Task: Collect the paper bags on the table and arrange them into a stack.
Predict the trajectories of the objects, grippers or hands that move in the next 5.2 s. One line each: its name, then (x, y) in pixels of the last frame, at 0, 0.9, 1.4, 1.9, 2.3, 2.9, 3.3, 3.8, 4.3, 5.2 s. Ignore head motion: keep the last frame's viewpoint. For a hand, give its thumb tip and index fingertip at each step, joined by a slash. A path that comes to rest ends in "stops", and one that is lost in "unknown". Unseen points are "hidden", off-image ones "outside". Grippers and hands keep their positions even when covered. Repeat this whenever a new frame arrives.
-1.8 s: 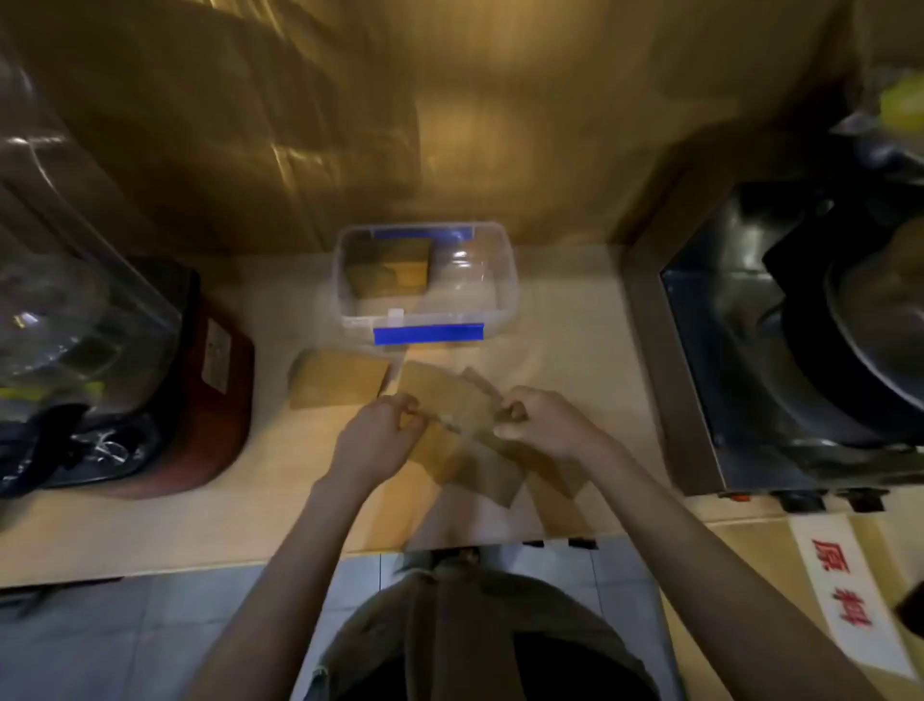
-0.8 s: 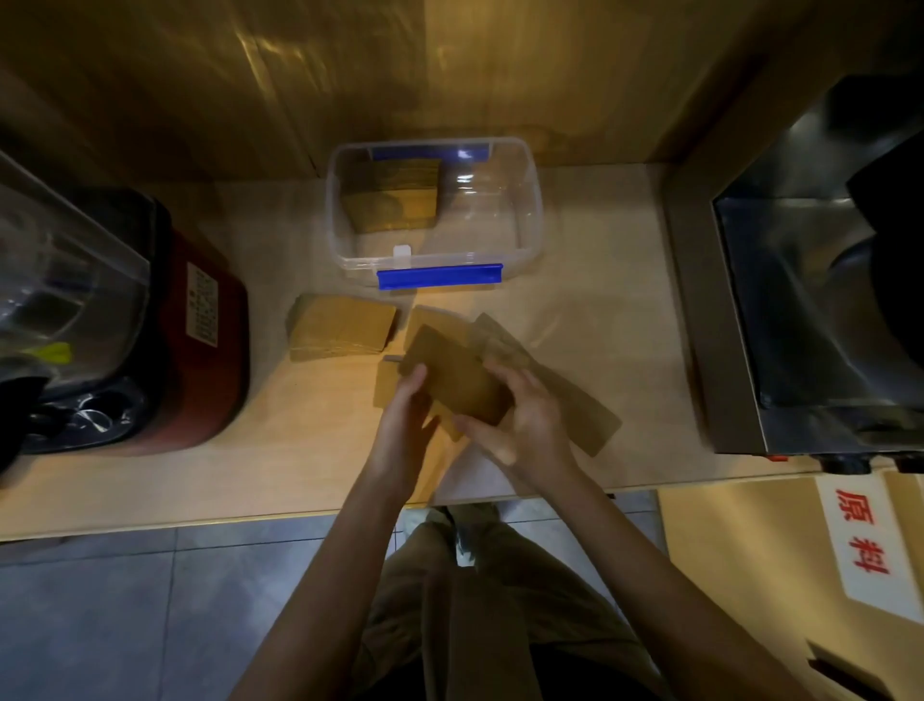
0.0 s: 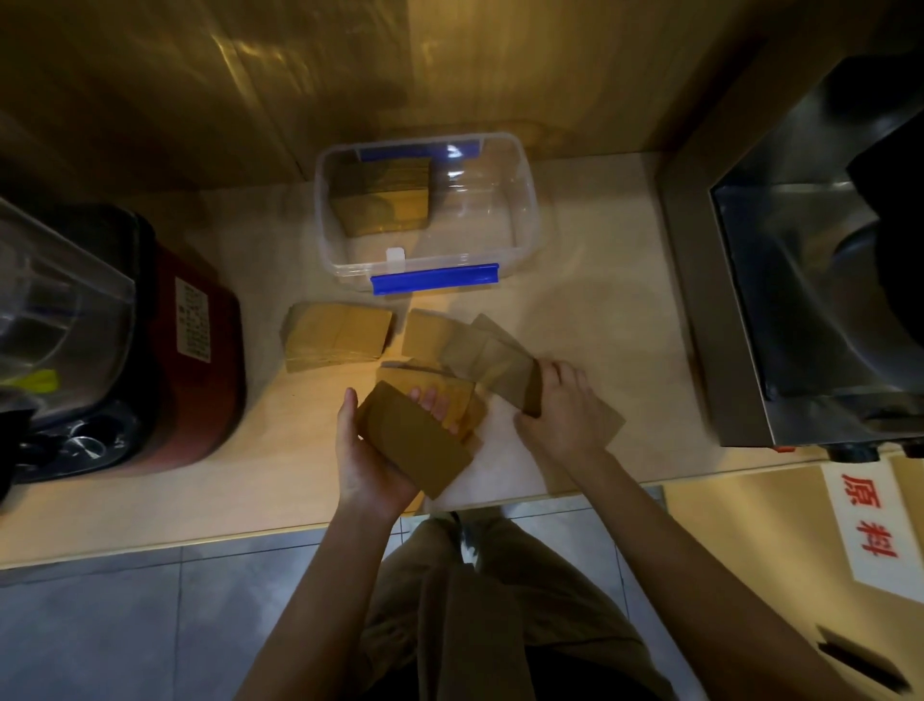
stack of brown paper bags: (413, 438) (426, 415) (443, 437) (438, 435) (426, 431) (399, 435) (404, 425) (412, 402) (408, 406) (385, 417)
brown paper bag: (585, 412) (585, 412) (571, 410) (570, 405) (502, 347) (445, 345) (453, 321) (413, 395) hidden hidden
brown paper bag: (517, 376) (428, 412) hidden hidden hidden hidden hidden hidden hidden hidden
brown paper bag: (440, 341) (440, 341) (440, 341) (440, 341) (440, 341) (430, 338) (444, 315) hidden hidden hidden
brown paper bag: (494, 340) (494, 340) (494, 340) (494, 340) (494, 340) (494, 340) (494, 340) (494, 340) (490, 348) (418, 346)
left hand: (358, 385)/(427, 386) (407, 378)/(447, 370) (434, 391)/(456, 387) (425, 391)/(450, 384) (408, 385)/(437, 376) (374, 391)/(406, 382) (367, 378)/(409, 369) (344, 369)/(431, 346) (351, 367)/(407, 349) (317, 391)/(392, 358)
right hand: (517, 410)/(542, 355) (428, 460)/(445, 411) (565, 441)/(596, 384) (572, 437)/(593, 392) (507, 376)/(529, 329) (460, 372)/(472, 320) (465, 354)/(486, 300) (429, 446)/(440, 395) (491, 379)/(491, 356) (425, 398)/(445, 340)

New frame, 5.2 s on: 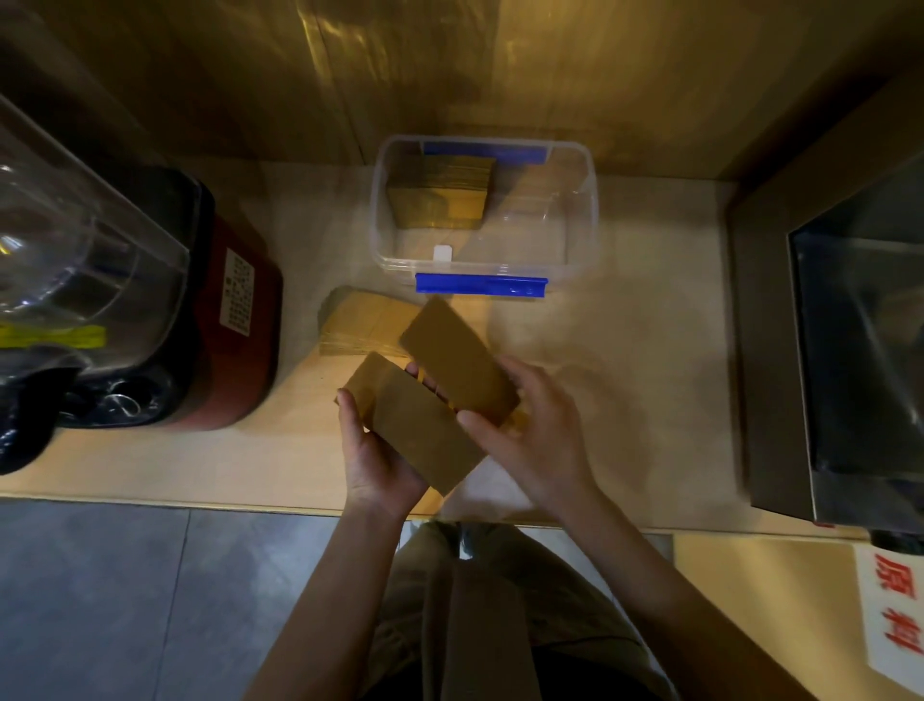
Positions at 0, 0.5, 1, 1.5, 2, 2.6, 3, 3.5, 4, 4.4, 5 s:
stack of brown paper bags: (413, 423) (387, 442) (343, 461) (349, 453) (367, 446) (367, 450) (360, 453) (378, 433) (399, 427) (384, 422) (393, 403)
brown paper bag: (459, 360) (395, 439) hidden hidden hidden hidden hidden hidden hidden hidden hidden
brown paper bag: (461, 394) (461, 394) (442, 393) (440, 392) (402, 406) hidden hidden hidden hidden hidden hidden
brown paper bag: hidden (459, 367) (459, 367) (459, 367) (459, 367) (466, 392) (460, 389) (469, 347) (438, 360) (415, 398) hidden
left hand: (351, 389)/(427, 362) (338, 404)/(395, 387) (287, 423)/(346, 407) (298, 411)/(357, 398) (321, 404)/(395, 383) (336, 412)/(375, 397) (326, 415)/(367, 400) (344, 393)/(388, 374) (355, 374)/(409, 360) (352, 373)/(400, 359) (378, 354)/(408, 352)
right hand: (456, 413)/(484, 354) (398, 457)/(419, 410) (450, 426)/(473, 371) (447, 429)/(475, 392) (398, 447)/(438, 396) (462, 429)/(492, 391) (449, 422)/(487, 379) (440, 368)/(492, 304) (466, 345)/(464, 346) (432, 415)/(452, 433) (423, 424)/(429, 409)

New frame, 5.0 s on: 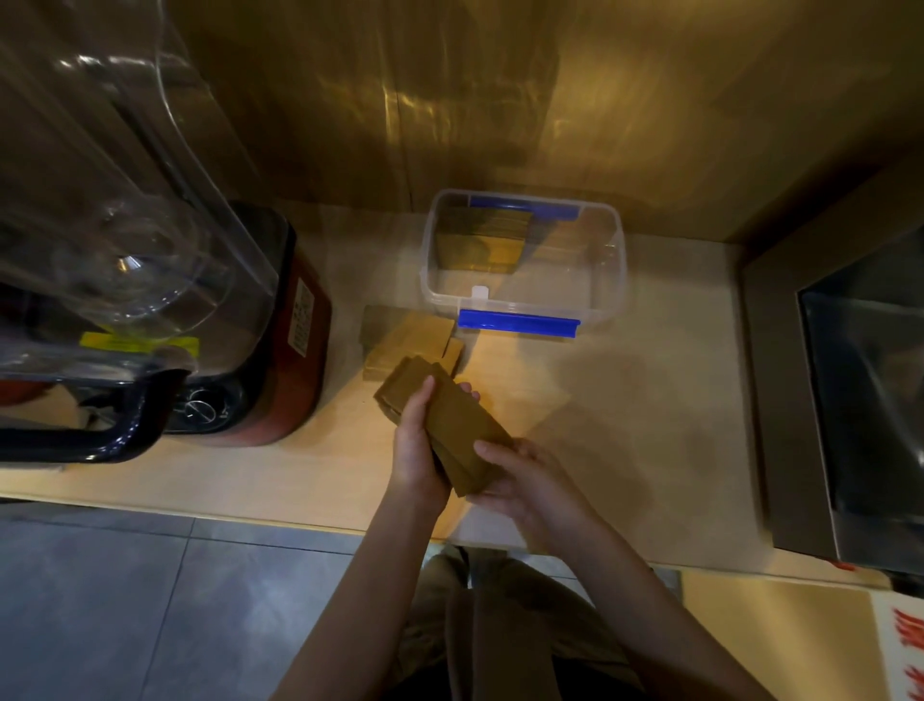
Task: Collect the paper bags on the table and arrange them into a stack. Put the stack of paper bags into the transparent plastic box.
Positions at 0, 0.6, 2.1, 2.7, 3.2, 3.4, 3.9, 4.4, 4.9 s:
stack of brown paper bags: (446, 425) (419, 357) (409, 347) (460, 378) (520, 398) (521, 410) (512, 402) (514, 388) (515, 394)
small pile of brown paper bags: (409, 343) (409, 343) (410, 335) (458, 355) (518, 388) hidden hidden hidden hidden
left hand: (439, 377)/(463, 378) (394, 351)/(387, 343) (404, 345)/(367, 338) (454, 384)/(432, 355) (506, 419)/(477, 358) (511, 435)/(471, 360) (500, 427)/(469, 364) (496, 420)/(472, 363) (489, 418)/(469, 369)
right hand: (474, 445)/(474, 434) (447, 353)/(456, 345) (424, 353)/(439, 340) (481, 393)/(494, 364) (540, 429)/(561, 383) (533, 441)/(567, 386) (518, 426)/(559, 373) (519, 425)/(556, 375) (526, 424)/(555, 378)

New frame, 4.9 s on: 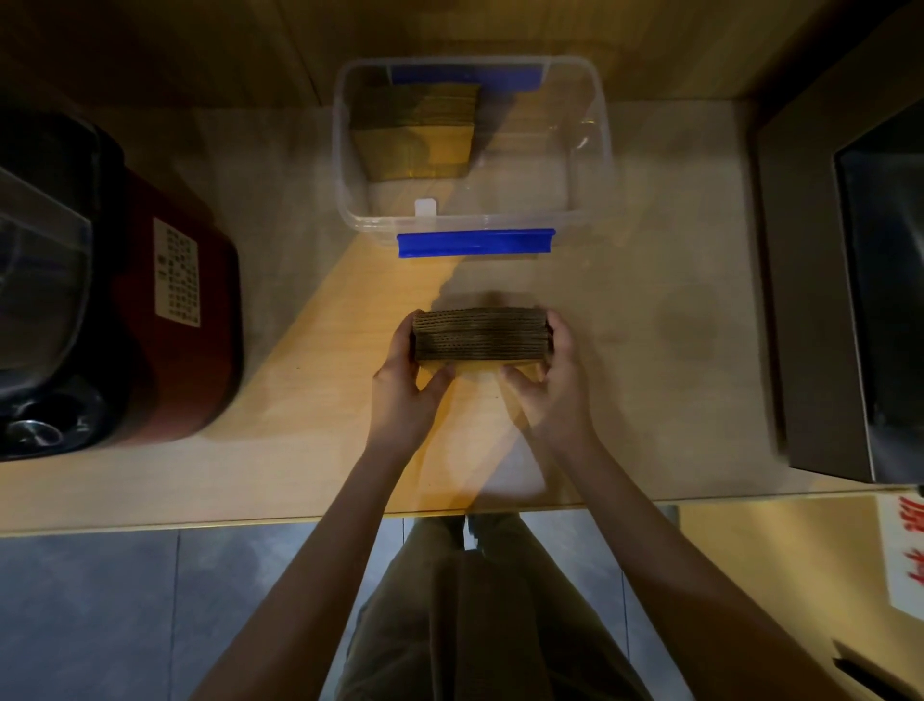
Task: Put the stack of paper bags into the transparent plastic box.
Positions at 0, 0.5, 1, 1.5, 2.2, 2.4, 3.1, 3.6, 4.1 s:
stack of brown paper bags: (481, 335) (479, 343) (475, 337) (465, 210) (431, 150) (430, 164) stops
left hand: (452, 370)/(419, 312) (445, 371)/(414, 313) (439, 368)/(414, 320) (407, 246)/(387, 179) (378, 171)/(353, 113) (370, 188)/(353, 135) (367, 183)/(347, 111) (383, 193)/(360, 119) (382, 192)/(359, 121)
right hand: (497, 370)/(528, 309) (496, 374)/(524, 312) (506, 369)/(517, 304) (508, 256)/(513, 179) (460, 185)/(467, 135) (449, 185)/(458, 149) (472, 158)/(457, 134) (500, 98)/(457, 127) (498, 108)/(455, 135)

